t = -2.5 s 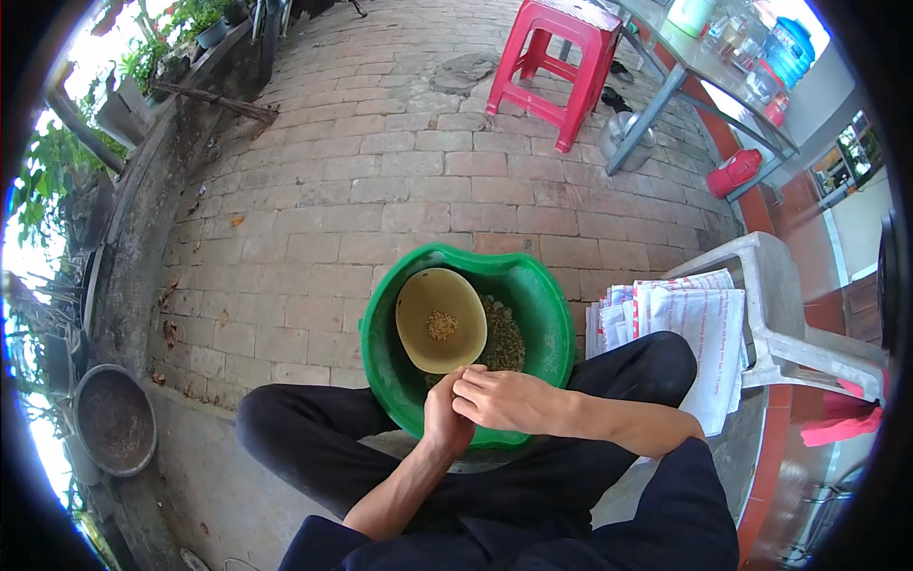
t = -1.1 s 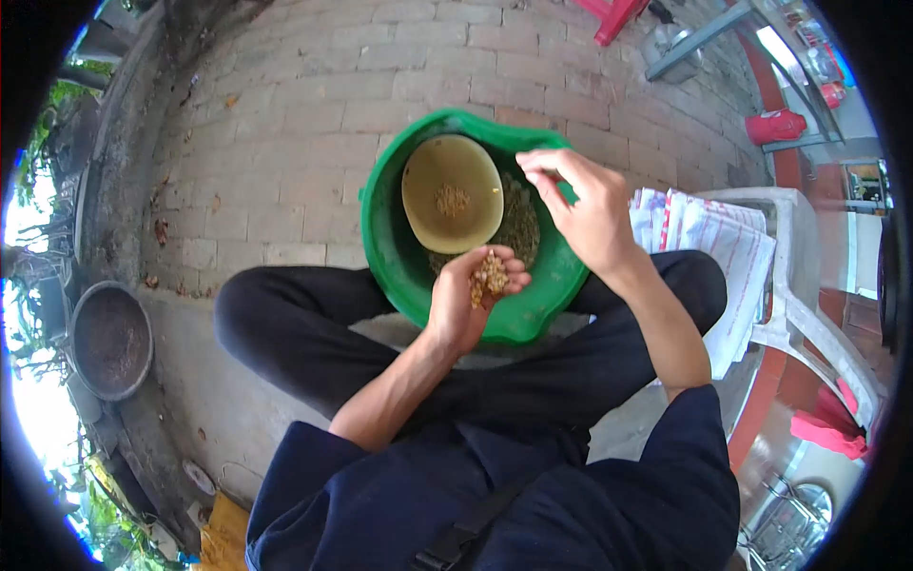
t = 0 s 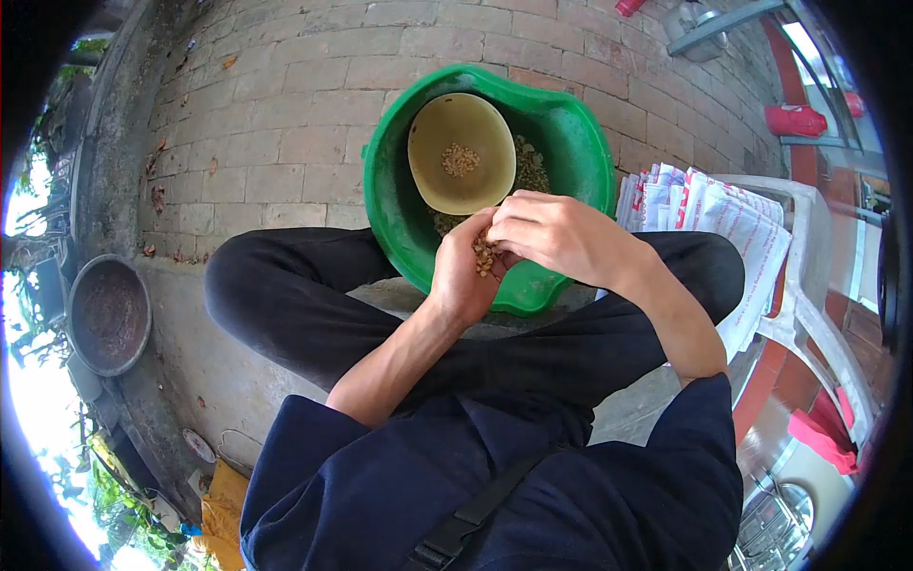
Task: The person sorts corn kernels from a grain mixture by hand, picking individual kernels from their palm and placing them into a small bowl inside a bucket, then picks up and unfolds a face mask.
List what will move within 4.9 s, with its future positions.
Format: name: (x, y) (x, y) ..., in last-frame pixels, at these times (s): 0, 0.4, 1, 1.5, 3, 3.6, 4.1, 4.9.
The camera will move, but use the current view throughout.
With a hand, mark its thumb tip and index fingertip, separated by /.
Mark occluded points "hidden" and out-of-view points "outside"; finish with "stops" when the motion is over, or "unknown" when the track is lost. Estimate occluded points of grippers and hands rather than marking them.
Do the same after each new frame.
handful of mixed corn kernels and grain: (485, 254) (494, 247) (500, 244) (500, 245) (491, 247) (497, 243) (490, 249) (479, 259)
left hand: (487, 211)/(508, 213) (490, 210)/(518, 214) (494, 213)/(525, 222) (492, 213)/(524, 224) (486, 214)/(508, 211) (492, 213)/(518, 222) unknown
right hand: (515, 250)/(500, 236) (511, 221)/(505, 211) (538, 128)/(525, 120) (538, 130)/(522, 105) (505, 239)/(497, 227) (534, 160)/(540, 145) (532, 157)/(547, 141) (489, 268)/(478, 246)

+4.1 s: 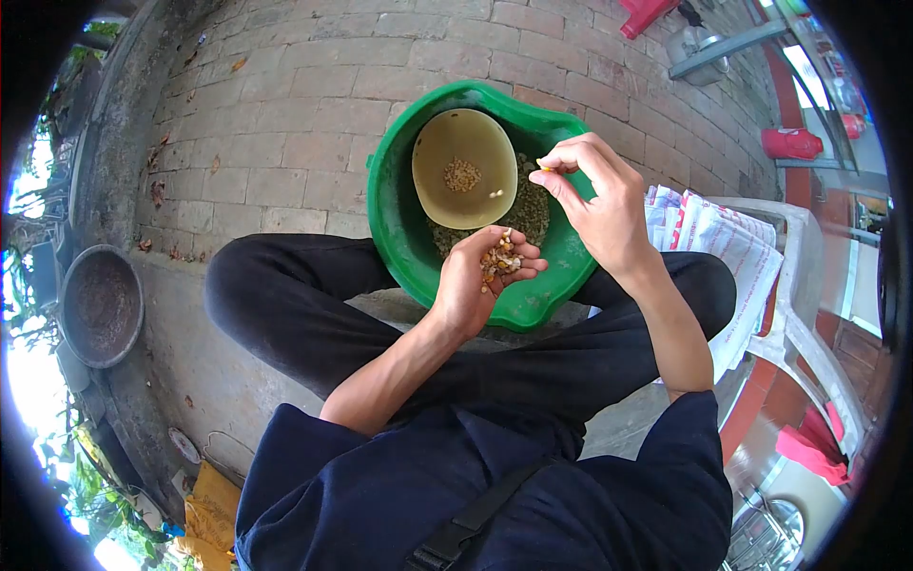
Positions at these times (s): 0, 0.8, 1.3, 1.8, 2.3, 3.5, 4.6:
right hand: (541, 176)/(555, 161) (492, 282)/(483, 260) (509, 278)/(496, 266) (534, 185)/(533, 174) (549, 173)/(548, 165) (506, 277)/(492, 268) (517, 183)/(517, 155)

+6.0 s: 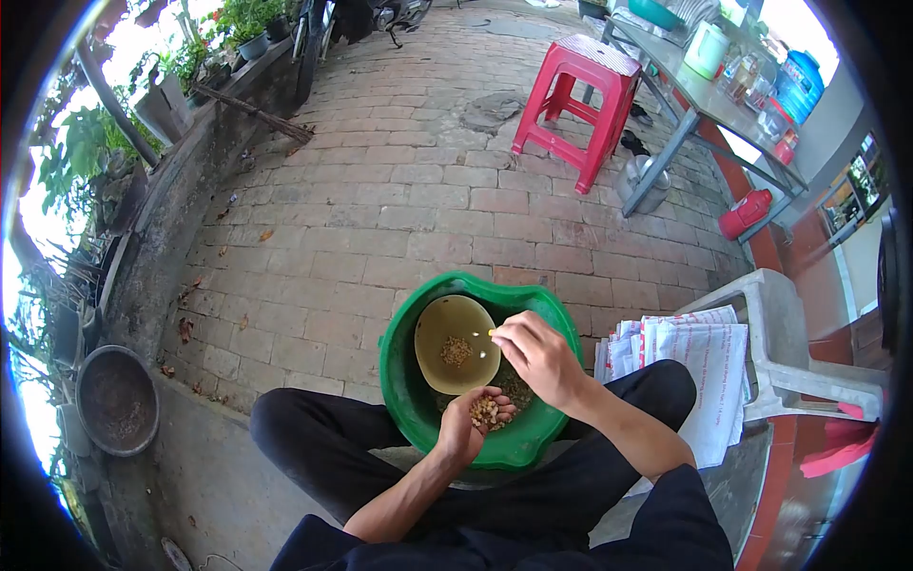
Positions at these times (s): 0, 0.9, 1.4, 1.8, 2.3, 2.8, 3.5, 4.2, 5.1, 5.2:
left hand: (480, 388)/(497, 391) (470, 386)/(489, 385) (449, 382)/(474, 380) (460, 383)/(473, 385) (480, 387)/(496, 391) (480, 389)/(498, 392) (479, 387)/(496, 391) (479, 388)/(497, 392) (463, 386)/(479, 392) (465, 387)/(480, 391)
right hand: (500, 342)/(501, 335) (481, 382)/(477, 364) (477, 421)/(457, 403) (480, 422)/(473, 413) (494, 348)/(497, 342) (502, 329)/(499, 317) (690, 292)/(707, 299) (672, 297)/(686, 305) (482, 424)/(478, 417) (484, 426)/(483, 418)

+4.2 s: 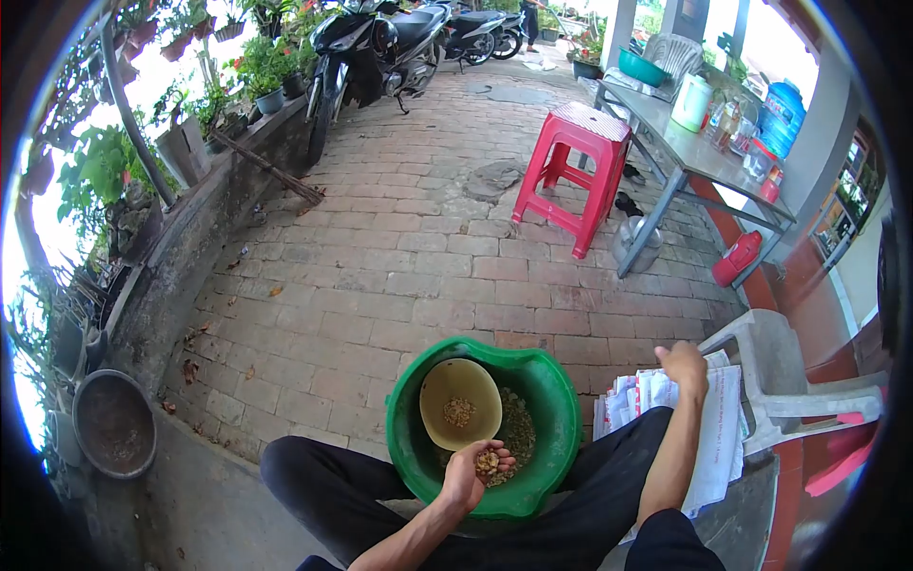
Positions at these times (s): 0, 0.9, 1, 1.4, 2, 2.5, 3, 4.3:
left hand: (482, 441)/(500, 444) (467, 440)/(483, 445) (469, 441)/(483, 444) (477, 441)/(493, 445) (475, 441)/(493, 446) (456, 438)/(481, 438) (469, 441)/(483, 444) (479, 442)/(493, 444)
right hand: (662, 349)/(677, 355) (485, 473)/(482, 467) (488, 474)/(487, 467) (516, 388)/(516, 381) (514, 384)/(512, 367) (479, 472)/(474, 465) (483, 477)/(478, 471) (503, 394)/(504, 386)

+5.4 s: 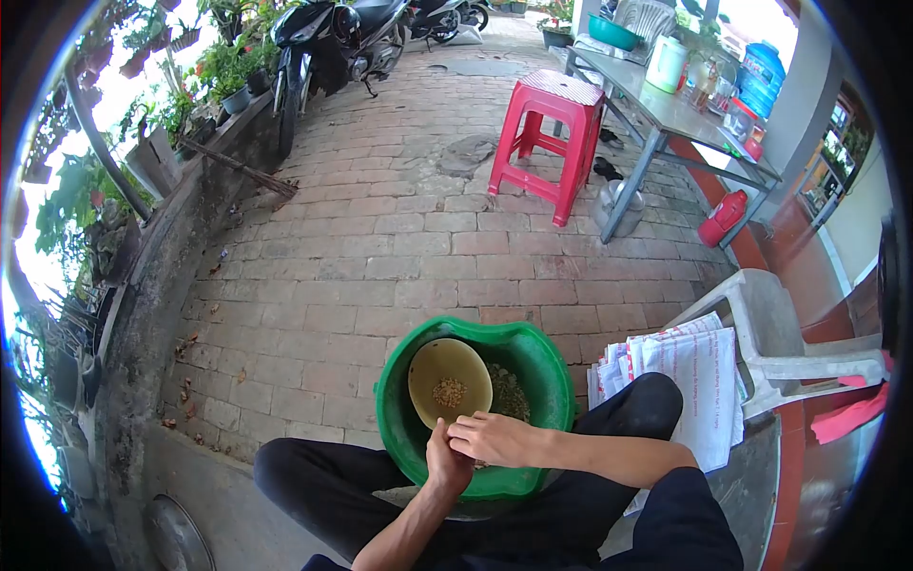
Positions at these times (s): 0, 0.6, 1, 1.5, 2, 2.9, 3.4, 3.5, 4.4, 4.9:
left hand: (438, 421)/(461, 420) (450, 421)/(467, 422) (449, 421)/(468, 421) (454, 422)/(471, 421) (455, 421)/(469, 420) (460, 423)/(479, 422) (459, 421)/(482, 424) (459, 421)/(482, 424) (442, 422)/(465, 425) (445, 422)/(467, 422)
right hand: (471, 452)/(461, 445) (473, 451)/(467, 445) (478, 449)/(471, 445) (476, 449)/(471, 444) (475, 446)/(470, 442) (481, 411)/(467, 400) (491, 378)/(490, 367) (490, 380)/(487, 368) (468, 456)/(462, 448) (474, 453)/(466, 448)

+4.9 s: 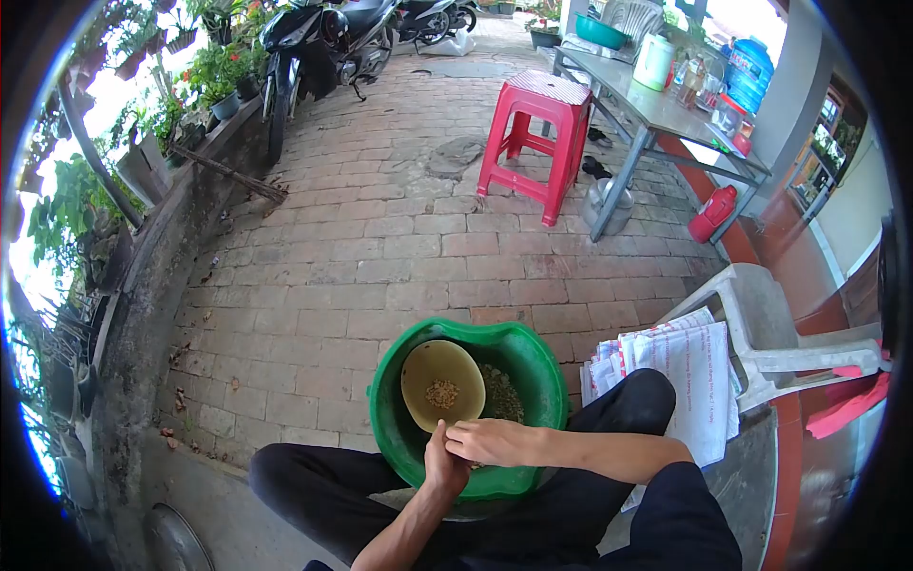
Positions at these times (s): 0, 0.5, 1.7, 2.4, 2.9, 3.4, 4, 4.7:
left hand: (438, 423)/(461, 423) (449, 421)/(466, 418) (476, 440)/(483, 428) (508, 439)/(505, 444) (498, 453)/(498, 445) (510, 465)/(511, 456) (497, 452)/(503, 442) (495, 471)/(493, 461)
right hand: (468, 453)/(460, 448) (473, 421)/(463, 415) (487, 371)/(475, 360) (582, 523)/(590, 509) (579, 544)/(587, 538) (595, 554)/(617, 544) (619, 550)/(621, 542) outside

